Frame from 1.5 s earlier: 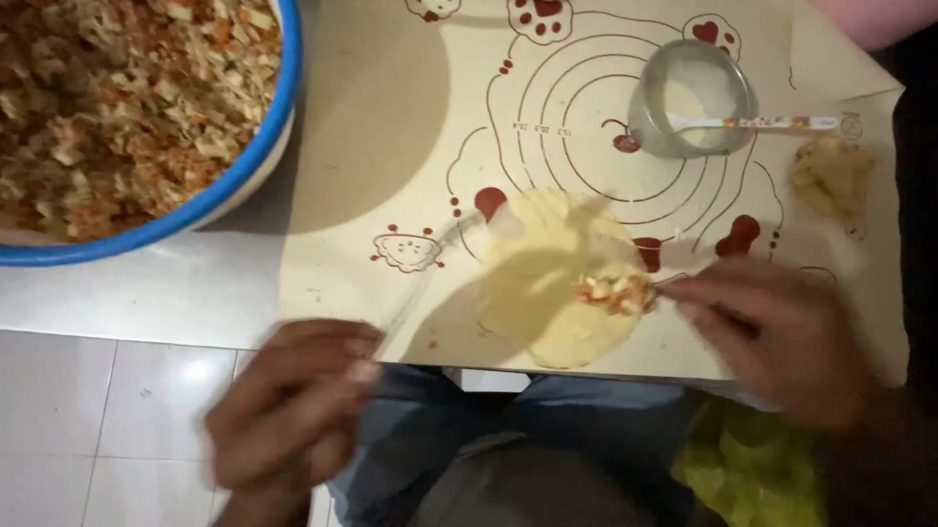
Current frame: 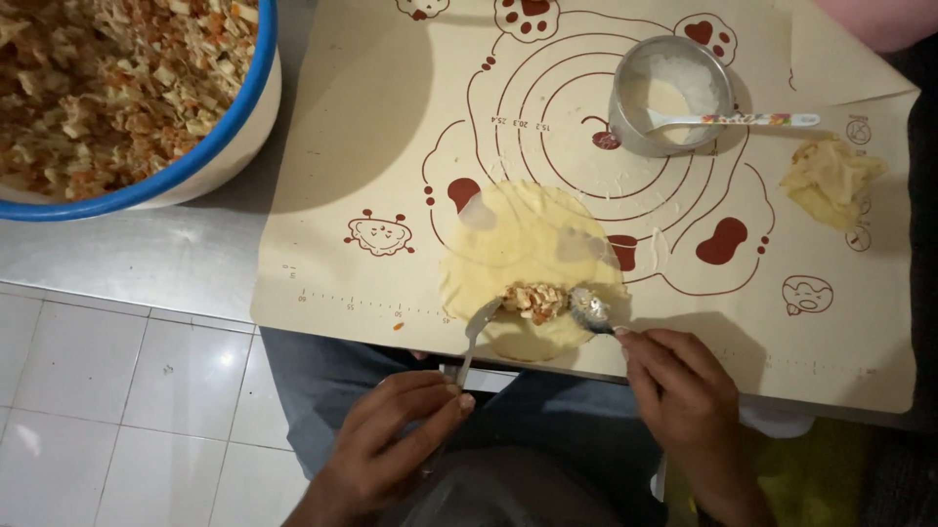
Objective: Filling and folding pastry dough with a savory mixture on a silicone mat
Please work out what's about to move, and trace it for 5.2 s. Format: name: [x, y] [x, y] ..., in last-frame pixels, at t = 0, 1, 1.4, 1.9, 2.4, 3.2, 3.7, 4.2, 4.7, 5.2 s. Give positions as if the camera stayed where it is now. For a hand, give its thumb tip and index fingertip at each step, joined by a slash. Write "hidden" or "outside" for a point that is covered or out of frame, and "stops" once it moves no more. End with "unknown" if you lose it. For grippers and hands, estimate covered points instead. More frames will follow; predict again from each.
metal fork: [469, 356] [470, 345] [481, 337] [479, 338] [297, 297] outside outside outside outside [99, 209]
metal spoon: [613, 329] [611, 320] [582, 350] [593, 324] [580, 238] [239, 91] [223, 69] [232, 115] outside outside
left hand: [443, 435]/[468, 399] [450, 388]/[465, 376] [461, 384]/[468, 368] [460, 389]/[473, 375] [274, 384]/[269, 375] [29, 281]/outside [32, 312]/outside [25, 319]/outside [18, 345]/outside [102, 352]/[103, 358]
right hand: [629, 350]/[623, 330] [622, 341]/[619, 313] [607, 370]/[596, 352] [615, 342]/[607, 329] [603, 265]/[601, 249] [257, 57]/[270, 78] [254, 39]/[238, 59] [247, 87]/[243, 123] outside unknown

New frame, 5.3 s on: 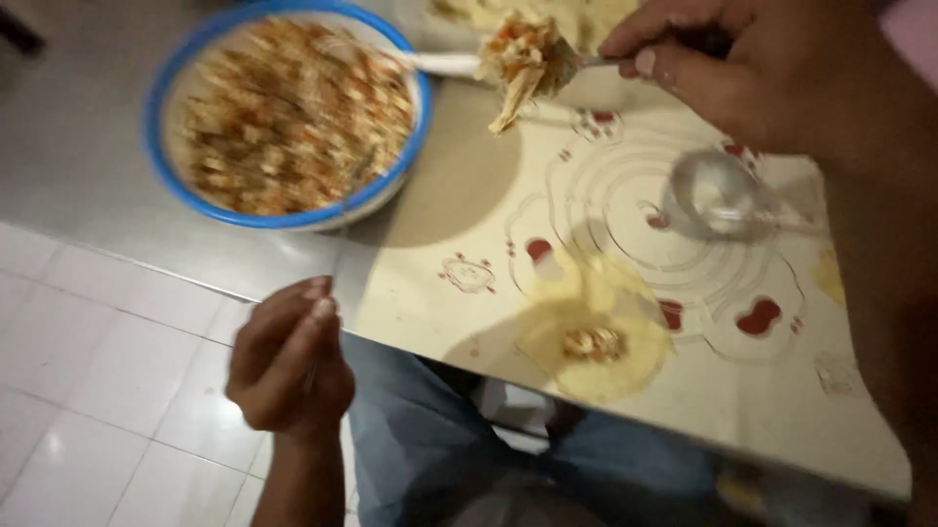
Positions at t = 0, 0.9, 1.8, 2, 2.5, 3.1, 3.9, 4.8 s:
metal fork: [343, 220] [214, 253] [225, 243] [254, 240] [538, 322] [633, 354] [580, 334] [298, 139]
metal spoon: [589, 62] [394, 128] [404, 146] [461, 145] [647, 320] [622, 320] [652, 337] [361, 113]
left hand: [331, 309]/[330, 311] [221, 331]/[207, 317] [234, 325]/[216, 315] [248, 334]/[244, 327] [505, 387]/[515, 371] [620, 420]/[627, 393] [555, 381]/[567, 369] [297, 164]/[307, 154]
right hand: [643, 52]/[608, 42] [414, 116]/[383, 121] [409, 130]/[393, 140] [484, 128]/[462, 140] [684, 322]/[653, 318] [679, 330]/[656, 334] [698, 367]/[682, 339] [397, 116]/[387, 135]

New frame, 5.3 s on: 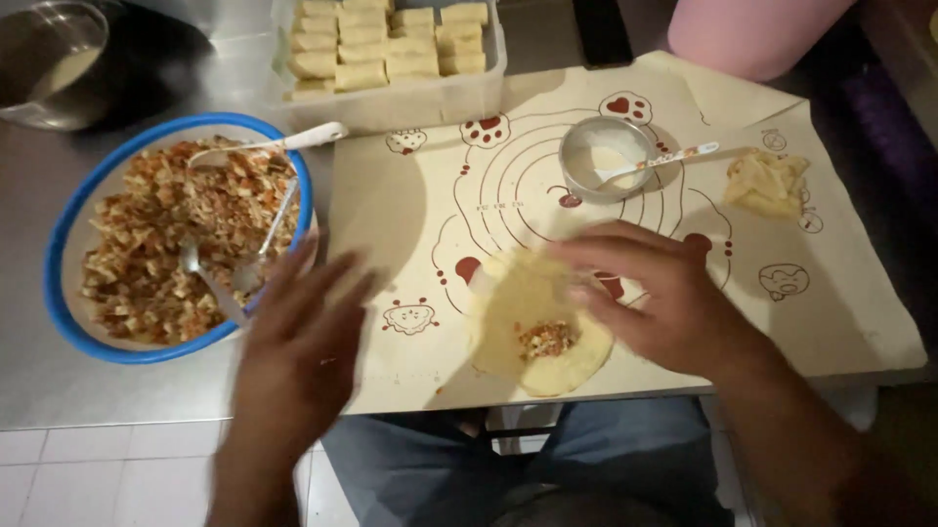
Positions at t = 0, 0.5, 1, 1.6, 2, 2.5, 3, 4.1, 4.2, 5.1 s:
round yellow pastry wrapper: [541, 321] [548, 332] [546, 330] [527, 334] [511, 335] [510, 317] [510, 306] [524, 289] [525, 291] [532, 318]
left hand: [352, 310]/[372, 276] [595, 297]/[617, 298] [593, 302]/[593, 306] [568, 295]/[568, 305] [544, 298]/[540, 307] [466, 310]/[457, 303] [462, 329]/[463, 325] [530, 325]/[546, 319] [538, 321]/[543, 320] [491, 256]/[493, 230]
right hand: [575, 289]/[547, 249] [663, 337]/[666, 307] [592, 356]/[615, 323] [581, 354]/[586, 350] [552, 359]/[555, 353] [525, 404]/[528, 390] [511, 376]/[495, 370] [552, 376]/[546, 346] [551, 377]/[547, 349] [605, 318]/[577, 307]

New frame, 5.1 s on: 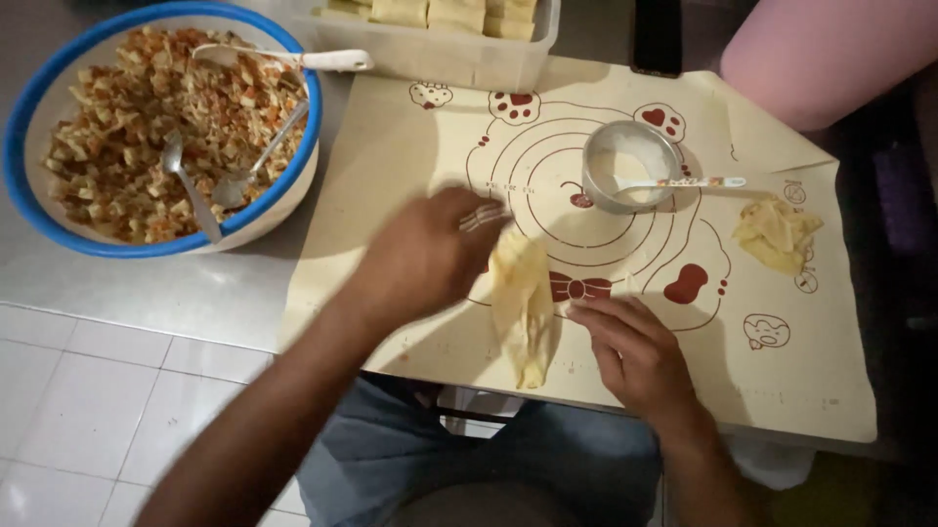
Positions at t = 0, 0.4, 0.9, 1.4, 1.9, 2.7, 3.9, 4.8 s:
left hand: [501, 234]/[509, 208] [537, 355]/[531, 287] [564, 453]/[577, 404] [449, 297]/[459, 274] [424, 286]/[431, 264] [417, 286]/[425, 257] [418, 278]/[423, 254] [434, 304]/[444, 284]
right hand: [594, 325]/[570, 307] [647, 217]/[634, 177] [612, 226]/[607, 173] [611, 262]/[550, 238] [590, 249]/[528, 237] [563, 213]/[503, 192] [619, 257]/[552, 244] [568, 214]/[486, 217]

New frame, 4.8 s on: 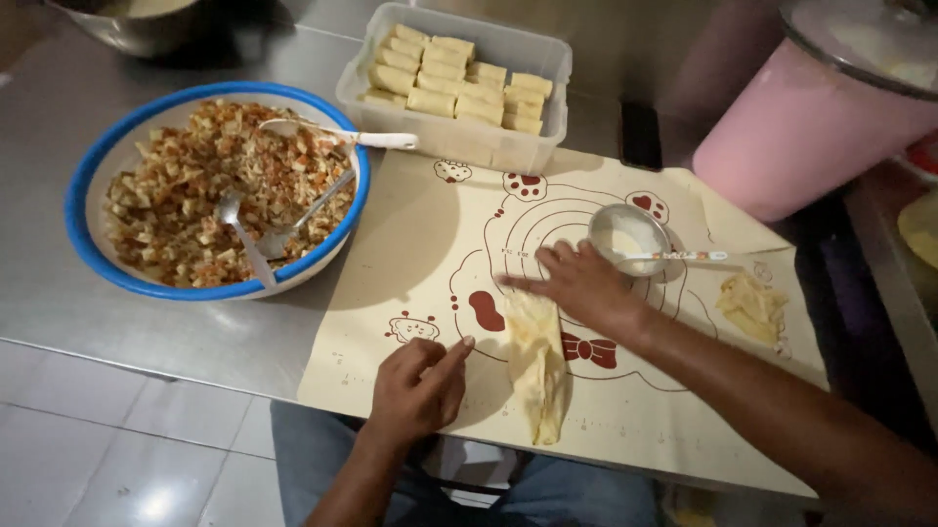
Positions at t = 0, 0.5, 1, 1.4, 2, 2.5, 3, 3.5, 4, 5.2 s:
round yellow pastry wrapper: [536, 366] [536, 366] [533, 364] [535, 356] [531, 346] [533, 342] [534, 338] [535, 331] [534, 328] [538, 336]
left hand: [453, 361]/[468, 342] [502, 428]/[514, 414] [524, 423]/[514, 437] [533, 420]/[531, 415] [522, 373]/[520, 369] [526, 376]/[525, 363] [533, 382]/[540, 369] [534, 369]/[536, 359] [526, 347]/[524, 341] [525, 360]/[537, 334]
right hand: [568, 285]/[495, 284] [609, 333]/[573, 306] [552, 441]/[549, 428] [556, 423]/[562, 423] [559, 380]/[554, 377] [547, 392]/[543, 385] [555, 386]/[550, 369] [553, 368]/[540, 362] [554, 352]/[545, 338] [548, 355]/[540, 328]

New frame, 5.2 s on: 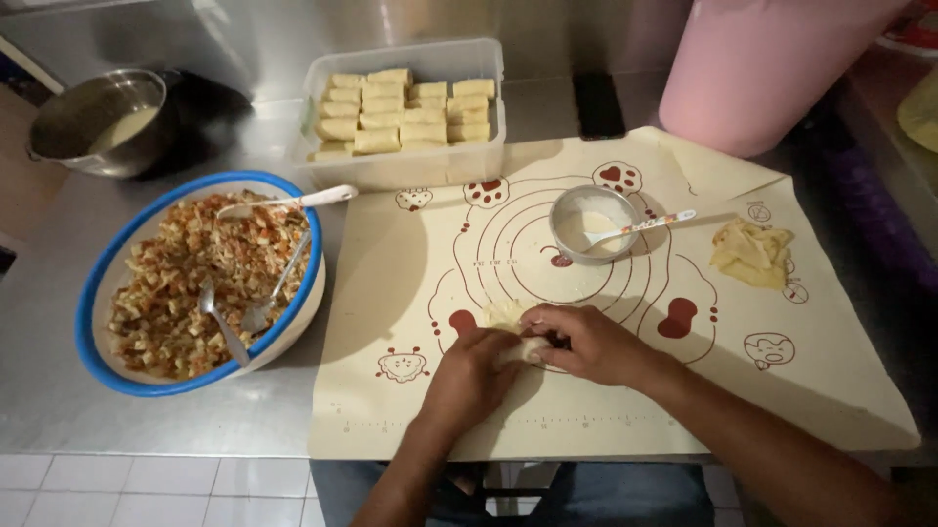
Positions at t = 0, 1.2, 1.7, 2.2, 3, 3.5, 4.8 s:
round yellow pastry wrapper: [520, 340] [515, 325] [510, 309] [508, 299] [501, 297] [502, 291] [468, 281]
left hand: [514, 366]/[520, 338] [500, 333]/[503, 310] [489, 327]/[500, 300] [448, 267]/[444, 237] [440, 250]/[446, 222] [431, 245]/[436, 219] [422, 231]/[425, 227]
right hand: [535, 356]/[522, 331] [524, 332]/[512, 313] [522, 318]/[507, 297] [539, 279]/[523, 261] [514, 322]/[491, 283] [508, 308]/[485, 277] [466, 284]/[454, 297]

